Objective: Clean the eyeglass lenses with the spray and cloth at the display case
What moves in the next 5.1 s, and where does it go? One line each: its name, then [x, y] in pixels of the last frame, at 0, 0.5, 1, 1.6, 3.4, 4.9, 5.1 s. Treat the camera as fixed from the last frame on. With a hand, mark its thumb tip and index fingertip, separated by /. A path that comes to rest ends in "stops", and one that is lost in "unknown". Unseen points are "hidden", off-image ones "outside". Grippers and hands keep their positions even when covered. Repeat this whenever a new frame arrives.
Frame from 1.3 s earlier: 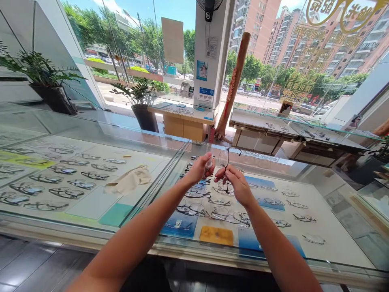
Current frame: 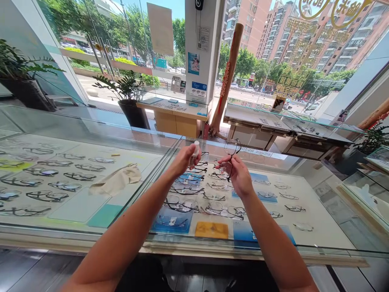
small white spray bottle: [196, 151] [148, 140] [148, 146] stops
black-rimmed eyeglasses: [232, 158] [234, 159] [233, 159] [232, 161] [231, 161] [238, 135] [235, 133]
beige cleaning cloth: [119, 179] [119, 179] [119, 179] [124, 178] hidden [228, 131] [225, 130]
left hand: [196, 144]/[198, 160] [156, 146]/[151, 140] [156, 153]/[154, 149] [138, 152]/[135, 146] unknown
right hand: [231, 158]/[225, 162] [233, 158]/[227, 161] [232, 159]/[226, 161] [231, 160]/[225, 163] [230, 161]/[223, 164] [238, 137]/[233, 144] [235, 136]/[230, 144]

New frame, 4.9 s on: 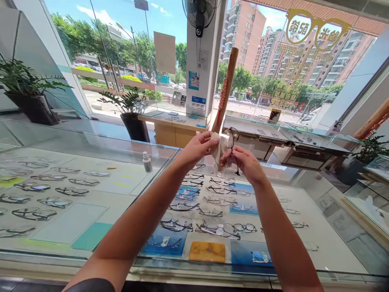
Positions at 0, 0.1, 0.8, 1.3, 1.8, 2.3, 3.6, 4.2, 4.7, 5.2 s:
black-rimmed eyeglasses: [232, 150] [229, 148] [227, 151] [223, 151] [223, 149] [222, 150] [224, 151] [221, 151] [219, 153] [224, 150]
left hand: [222, 139]/[219, 142] [219, 138]/[216, 141] [218, 144]/[218, 143] [221, 143]/[214, 140] [225, 147]/[220, 146] [224, 148]/[218, 147] [224, 152]/[225, 144] [219, 140]/[218, 141] [222, 142]/[219, 147] [223, 149]/[222, 142]
right hand: [231, 151]/[227, 158] [229, 150]/[225, 158] [229, 154]/[225, 162] [221, 153]/[216, 161] [224, 152]/[219, 160] [221, 152]/[217, 162] [226, 153]/[222, 161] [222, 155]/[218, 164] [219, 155]/[215, 164] [226, 153]/[221, 161]

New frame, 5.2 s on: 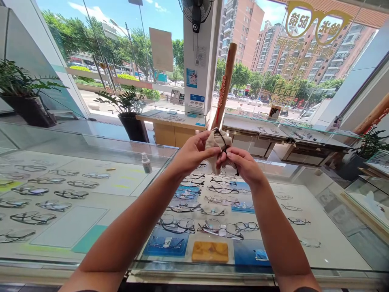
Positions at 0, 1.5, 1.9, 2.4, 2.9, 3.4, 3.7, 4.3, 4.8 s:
black-rimmed eyeglasses: [226, 151] [230, 143] [230, 143] [235, 143] [230, 144] stops
beige cleaning cloth: [217, 148] [217, 169] [216, 171] [222, 169] [217, 170] [220, 170] [219, 174] [217, 177] [222, 172]
left hand: [224, 150]/[222, 142] [229, 147]/[232, 157] [233, 152]/[230, 157] [235, 166]/[235, 156] [228, 148]/[230, 155] [234, 158]/[234, 150] [228, 148]/[233, 153] [230, 150]/[233, 152] [235, 164]/[237, 151]
right hand: [227, 154]/[222, 162] [232, 145]/[224, 145] [230, 145]/[222, 144] [236, 144]/[232, 150] [231, 145]/[224, 147] [233, 144]/[228, 146] [233, 145]/[226, 144] [231, 146]/[225, 145] [234, 145]/[228, 146]

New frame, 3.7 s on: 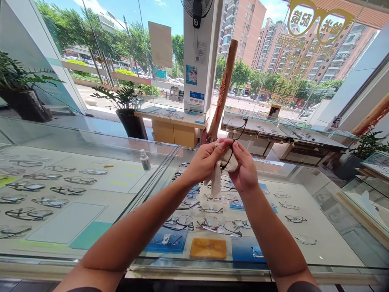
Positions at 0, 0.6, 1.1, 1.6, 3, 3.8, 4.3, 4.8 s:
black-rimmed eyeglasses: [232, 142] [230, 143] [232, 142] [234, 143] [249, 138] [245, 137] [241, 139] [249, 138]
beige cleaning cloth: [219, 172] [217, 175] [221, 170] [217, 170] [230, 150] [233, 163] [230, 170] [206, 164]
left hand: [228, 146]/[234, 151] [231, 148]/[234, 150] [235, 162]/[238, 150] [230, 159]/[235, 156] [239, 168]/[247, 149] [229, 144]/[238, 147] [239, 156]/[234, 159] [213, 132]/[211, 141]
right hand: [233, 143]/[227, 142] [232, 144]/[225, 143] [235, 143]/[229, 144] [235, 141]/[231, 143] [249, 140]/[245, 141] [248, 137]/[243, 140] [242, 141]/[237, 143] [253, 138]/[247, 142]

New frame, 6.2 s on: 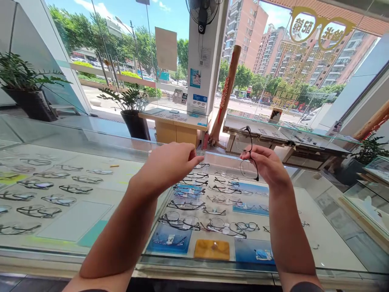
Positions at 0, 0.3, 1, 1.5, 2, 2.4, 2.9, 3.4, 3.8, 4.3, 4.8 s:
black-rimmed eyeglasses: [249, 153] [249, 159] [243, 153] [229, 133] [232, 135] stops
left hand: [199, 157]/[187, 162] [232, 167]/[236, 128] [235, 163]/[230, 140] [223, 141]/[209, 122] [229, 143]/[214, 120] [224, 139]/[213, 121] stops
right hand: [249, 155]/[246, 155] [250, 160]/[249, 166] [259, 153]/[250, 151] [245, 150]/[254, 133] [248, 149]/[259, 137] [251, 147]/[262, 135] stops

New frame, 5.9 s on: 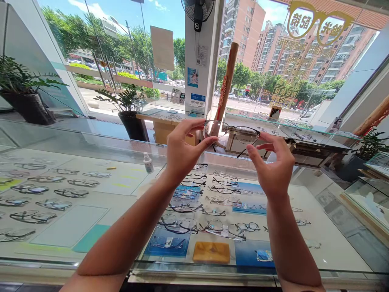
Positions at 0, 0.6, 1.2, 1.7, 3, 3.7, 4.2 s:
left hand: [219, 138]/[208, 122] [219, 139]/[209, 123] [222, 140]/[208, 123] [222, 140]/[205, 123] [222, 146]/[205, 120] [221, 142]/[209, 124] [225, 142]/[207, 123]
right hand: [248, 145]/[259, 135] [250, 146]/[259, 135] [248, 146]/[260, 134] [247, 145]/[257, 133] [267, 139]/[265, 137] [268, 141]/[265, 140] [261, 137]/[259, 140]

